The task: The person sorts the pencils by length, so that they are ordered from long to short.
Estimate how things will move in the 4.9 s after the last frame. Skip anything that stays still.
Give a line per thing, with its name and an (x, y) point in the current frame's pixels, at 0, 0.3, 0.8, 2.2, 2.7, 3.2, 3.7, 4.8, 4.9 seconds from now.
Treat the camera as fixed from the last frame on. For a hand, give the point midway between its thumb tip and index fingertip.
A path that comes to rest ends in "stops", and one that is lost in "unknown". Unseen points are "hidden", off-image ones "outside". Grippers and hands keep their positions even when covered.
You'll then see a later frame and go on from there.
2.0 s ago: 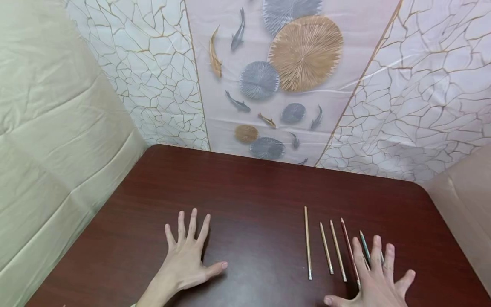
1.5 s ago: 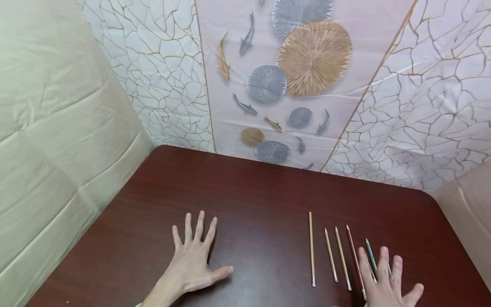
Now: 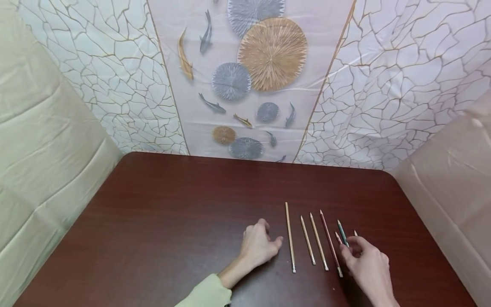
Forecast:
long unsharpened yellow pencil: (290, 237) (290, 237) (290, 237) (290, 238) (282, 237) (263, 236) (245, 235) (201, 232) (201, 232)
long red pencil: (331, 243) (331, 243) (331, 243) (330, 242) (330, 243) (324, 240) (301, 235) (245, 230) (241, 229)
left hand: (279, 232) (292, 231) (297, 230) (293, 238) (285, 233) (268, 231) (249, 230) (206, 227) (205, 227)
right hand: (347, 240) (344, 239) (339, 240) (334, 242) (333, 245) (327, 241) (306, 236) (250, 232) (246, 232)

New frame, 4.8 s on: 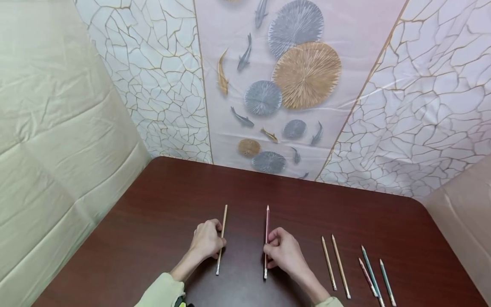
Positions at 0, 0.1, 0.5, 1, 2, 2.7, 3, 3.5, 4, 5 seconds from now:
long red pencil: (266, 242) (262, 241) (248, 242) (239, 239) (232, 239) stops
right hand: (271, 246) (267, 244) (255, 245) (244, 241) (237, 241) (234, 242) (234, 241) (234, 241) (234, 239) (245, 252)

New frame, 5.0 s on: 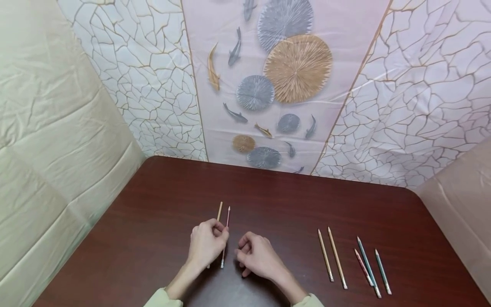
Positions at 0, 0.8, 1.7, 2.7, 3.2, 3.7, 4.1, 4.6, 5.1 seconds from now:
left hand: (231, 229) (286, 247) (322, 254) (344, 256) (347, 260) stops
right hand: (242, 248) (298, 255) (346, 261) (374, 261) (376, 263) (384, 265) (385, 264) (385, 264) (380, 262)

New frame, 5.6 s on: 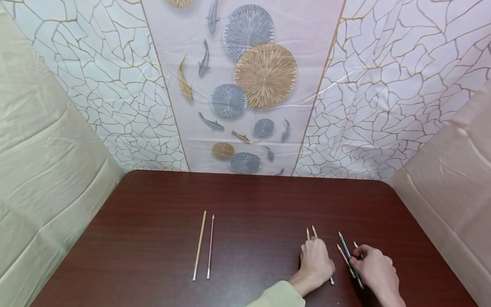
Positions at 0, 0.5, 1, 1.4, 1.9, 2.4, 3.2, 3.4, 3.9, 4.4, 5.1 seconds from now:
medium sharpened yellow pencil: (315, 235) (316, 235) (316, 237) (320, 240) (326, 252) (323, 253) (288, 246) (283, 246) (263, 246) (248, 245) (232, 245)
longer teal pencil: (349, 257) (348, 255) (346, 256) (348, 257) (349, 257) (344, 257) (317, 253) (309, 252) (291, 251) (277, 249) (265, 249)
left hand: (329, 254) (330, 252) (330, 254) (332, 255) (333, 251) (329, 246) (302, 240) (298, 240) (281, 240) (268, 240) (252, 240)
right hand: (355, 253) (351, 255) (351, 256) (351, 256) (351, 255) (348, 253) (326, 248) (320, 246) (305, 244) (295, 244) (285, 244)

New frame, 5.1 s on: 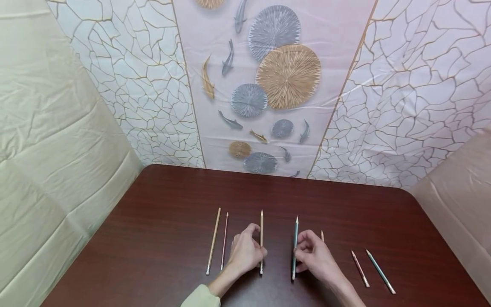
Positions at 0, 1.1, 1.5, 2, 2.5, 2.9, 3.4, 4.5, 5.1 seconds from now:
medium sharpened yellow pencil: (262, 241) (241, 242) (237, 244) (237, 244) (237, 247) stops
longer teal pencil: (295, 247) (274, 248) (263, 248) (257, 246) (252, 248) (251, 249) (249, 250) stops
left hand: (267, 240) (248, 240) (246, 241) (246, 240) (246, 242) (245, 243) (243, 246) stops
right hand: (300, 246) (281, 246) (272, 245) (265, 243) (262, 245) (260, 246) (258, 247) stops

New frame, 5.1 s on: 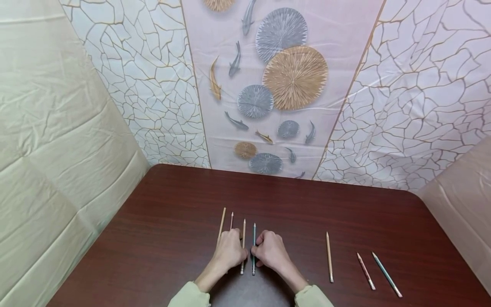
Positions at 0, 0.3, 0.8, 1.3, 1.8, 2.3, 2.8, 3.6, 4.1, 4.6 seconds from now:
medium sharpened yellow pencil: (243, 246) (244, 245) (255, 242) stops
longer teal pencil: (254, 248) (254, 249) (263, 244) stops
left hand: (247, 246) (248, 245) (260, 246) (275, 249) (292, 249) (307, 249) (316, 251) (325, 249) (329, 251) (334, 251)
right hand: (260, 247) (260, 246) (262, 244) (280, 247) (316, 245) (352, 249) (378, 255) (396, 265) (397, 269) (395, 271)

